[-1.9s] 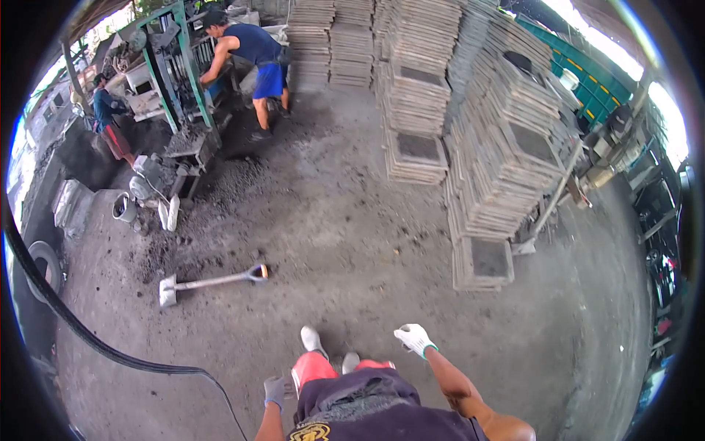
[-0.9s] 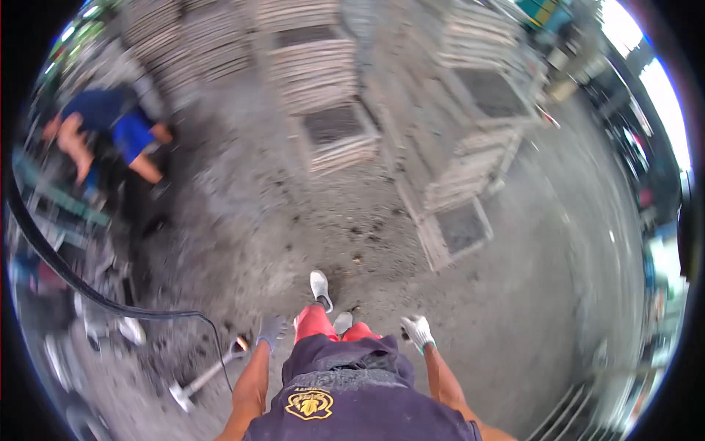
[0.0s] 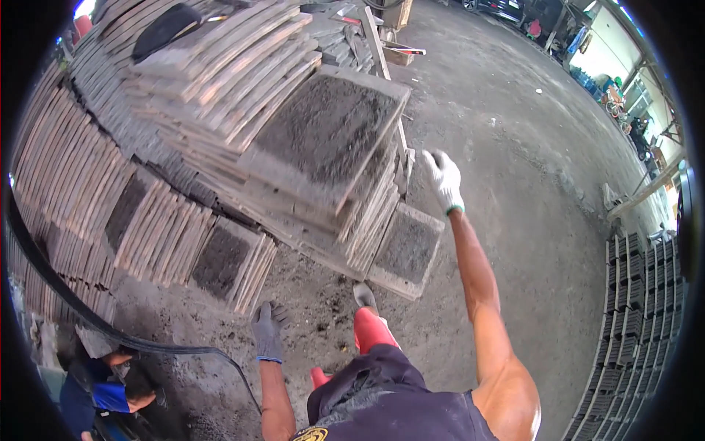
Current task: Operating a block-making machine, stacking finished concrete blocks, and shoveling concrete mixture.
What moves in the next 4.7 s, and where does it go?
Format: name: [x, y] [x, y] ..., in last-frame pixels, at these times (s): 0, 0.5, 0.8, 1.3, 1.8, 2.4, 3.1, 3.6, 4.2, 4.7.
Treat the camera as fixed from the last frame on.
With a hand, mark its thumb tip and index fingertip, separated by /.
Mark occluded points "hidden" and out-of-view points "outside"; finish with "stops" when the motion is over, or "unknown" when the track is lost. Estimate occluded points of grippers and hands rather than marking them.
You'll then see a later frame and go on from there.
small stack of cement-stained wooden boards: [325, 132] [325, 132] [344, 136] [336, 143] [335, 148] [328, 203] [265, 405] [182, 400] [128, 353] [87, 306]
left hand: [267, 303]/[276, 305] [262, 250]/[280, 243] [256, 260]/[268, 252] unknown
right hand: [430, 158]/[435, 159] [408, 89]/[417, 103] [418, 107]/[422, 111] [383, 100]/[381, 101] [404, 110]/[408, 118] [438, 141]/[432, 144] [364, 281]/[359, 276] [255, 282]/[253, 282] [196, 246]/[198, 243] [132, 228]/[136, 227]

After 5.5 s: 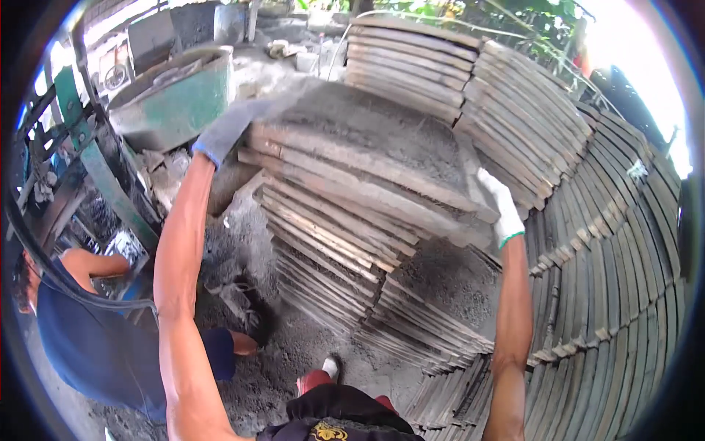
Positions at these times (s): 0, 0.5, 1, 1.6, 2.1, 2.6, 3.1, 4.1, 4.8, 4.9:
small stack of cement-stained wooden boards: [369, 154] [368, 165] [361, 205] [347, 189] [282, 279] stops
left hand: [269, 102]/[272, 103] [230, 128]/[254, 124] [271, 97]/[282, 107] [285, 96]/[290, 106] [364, 375]/[357, 364] [307, 438]/[306, 437] outside outside outside outside
right hand: [491, 173]/[483, 170] [505, 236]/[514, 223] [488, 186]/[488, 177] [484, 179]/[466, 184] [386, 348]/[389, 344] outside outside [227, 420]/[234, 417] [223, 429]/[229, 431] [238, 430]/[243, 432]

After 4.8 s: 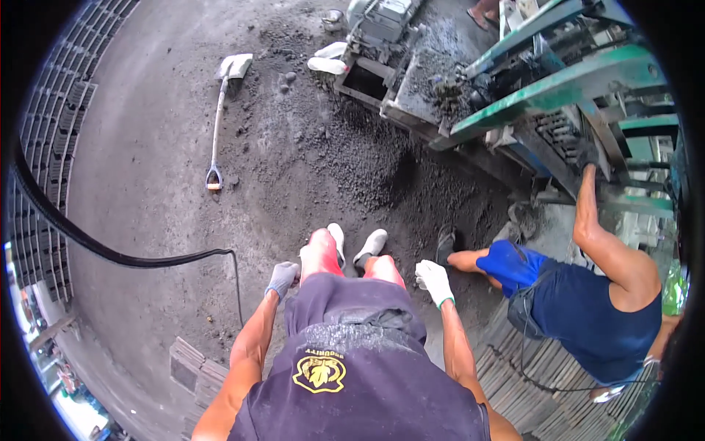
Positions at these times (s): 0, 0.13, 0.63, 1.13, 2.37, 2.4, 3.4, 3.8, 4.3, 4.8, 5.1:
board with three hollow concrete blocks: hidden hidden hidden hidden hidden hidden [519, 153] [519, 153] [519, 153] [513, 147] [507, 184]
left hand: [296, 271]/[298, 275] [290, 263]/[291, 268] [238, 212]/[239, 218] [259, 181]/[260, 187] [339, 245]/[340, 246] [338, 245]/[338, 246] [385, 198]/[382, 204] [440, 143]/[438, 146] [463, 91]/[457, 87] [463, 106]/[457, 109] [437, 147]/[433, 153]
right hand: [419, 272]/[421, 279] [415, 280]/[416, 287] [369, 237]/[375, 237] [373, 261]/[377, 267] [403, 325]/[398, 329] [402, 324]/[398, 328] [414, 308]/[412, 308] [478, 248]/[471, 253] [539, 169]/[533, 171] [527, 179]/[527, 168] [501, 214]/[500, 210]

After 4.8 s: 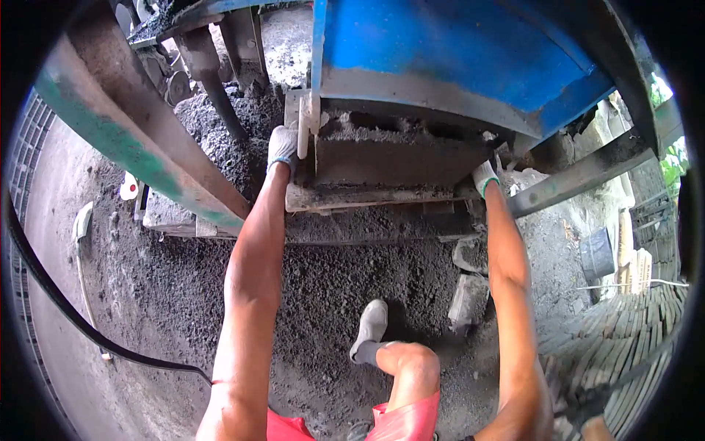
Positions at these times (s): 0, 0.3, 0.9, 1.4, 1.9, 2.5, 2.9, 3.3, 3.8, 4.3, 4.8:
board with three hollow concrete blocks: [388, 149] [414, 245] hidden hidden hidden hidden hidden hidden hidden hidden hidden
left hand: [298, 129]/[296, 139] [270, 230]/[275, 239] outside unknown
right hand: [472, 176]/[464, 160] [451, 266]/[447, 258] [472, 373]/[456, 373] [115, 366]/[127, 370] [42, 338]/[46, 337] unknown

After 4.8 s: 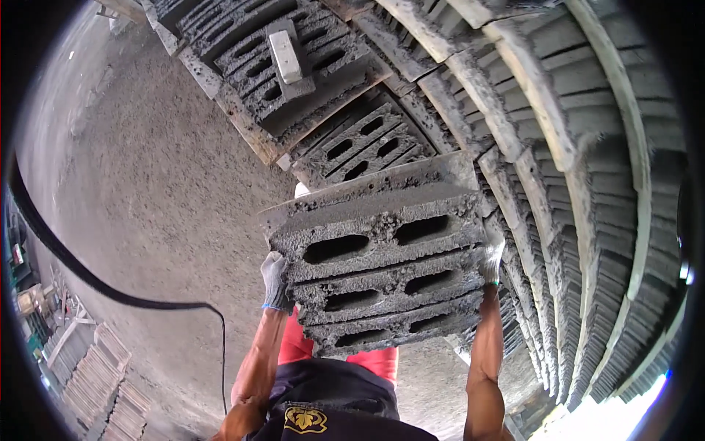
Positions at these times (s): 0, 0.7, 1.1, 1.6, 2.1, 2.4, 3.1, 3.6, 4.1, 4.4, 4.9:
board with three hollow concrete blocks: [380, 265] [371, 188] [390, 183] [362, 172] [362, 172] [362, 172] [362, 172] hidden hidden hidden hidden
wooden hand float: [287, 58] [287, 58] [287, 58] [287, 58] [296, 86] [446, 145] [392, 159] hidden hidden hidden hidden
left hand: [280, 257]/[277, 261] [288, 260]/[296, 253] [282, 257]/[288, 250] [269, 251]/[269, 258] [248, 271]/[249, 274] [259, 293]/[261, 296] [309, 355]/[314, 356] [304, 370]/[309, 366] [282, 395]/[283, 393] [274, 395]/[275, 394] [243, 427]/[243, 426]
right hand: [478, 218]/[476, 227] [455, 135]/[462, 151] [454, 126]/[454, 125] [386, 108]/[401, 101] [327, 108]/[350, 104] [425, 152]/[448, 150] [394, 127]/[417, 114] [268, 271]/[273, 260] [196, 305]/[194, 301] [164, 378]/[166, 375] [175, 384]/[175, 381]

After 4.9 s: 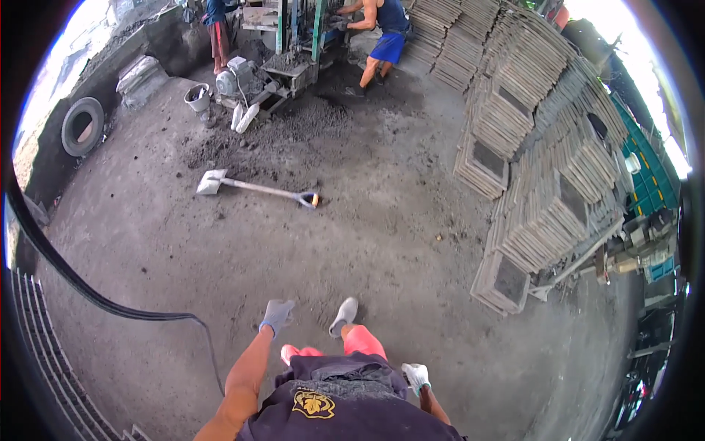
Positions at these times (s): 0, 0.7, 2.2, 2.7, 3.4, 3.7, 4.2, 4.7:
plastic bottle with red cap: [248, 118] [248, 118] [253, 123] [268, 104] [315, 119] [307, 111] [292, 106] [282, 105]
left hand: [297, 301]/[295, 310] [310, 216]/[312, 220] [262, 138]/[254, 131] [277, 124]/[274, 123] [301, 146]/[302, 153] [305, 144]/[304, 151] [305, 136]/[301, 142] [302, 129]/[299, 136]
right hand: [405, 365]/[404, 371] [413, 221]/[414, 226] [355, 143]/[358, 147] [317, 135]/[325, 138] [323, 138]/[327, 141] [315, 126]/[317, 128] [298, 120]/[299, 124] [287, 114]/[289, 119]

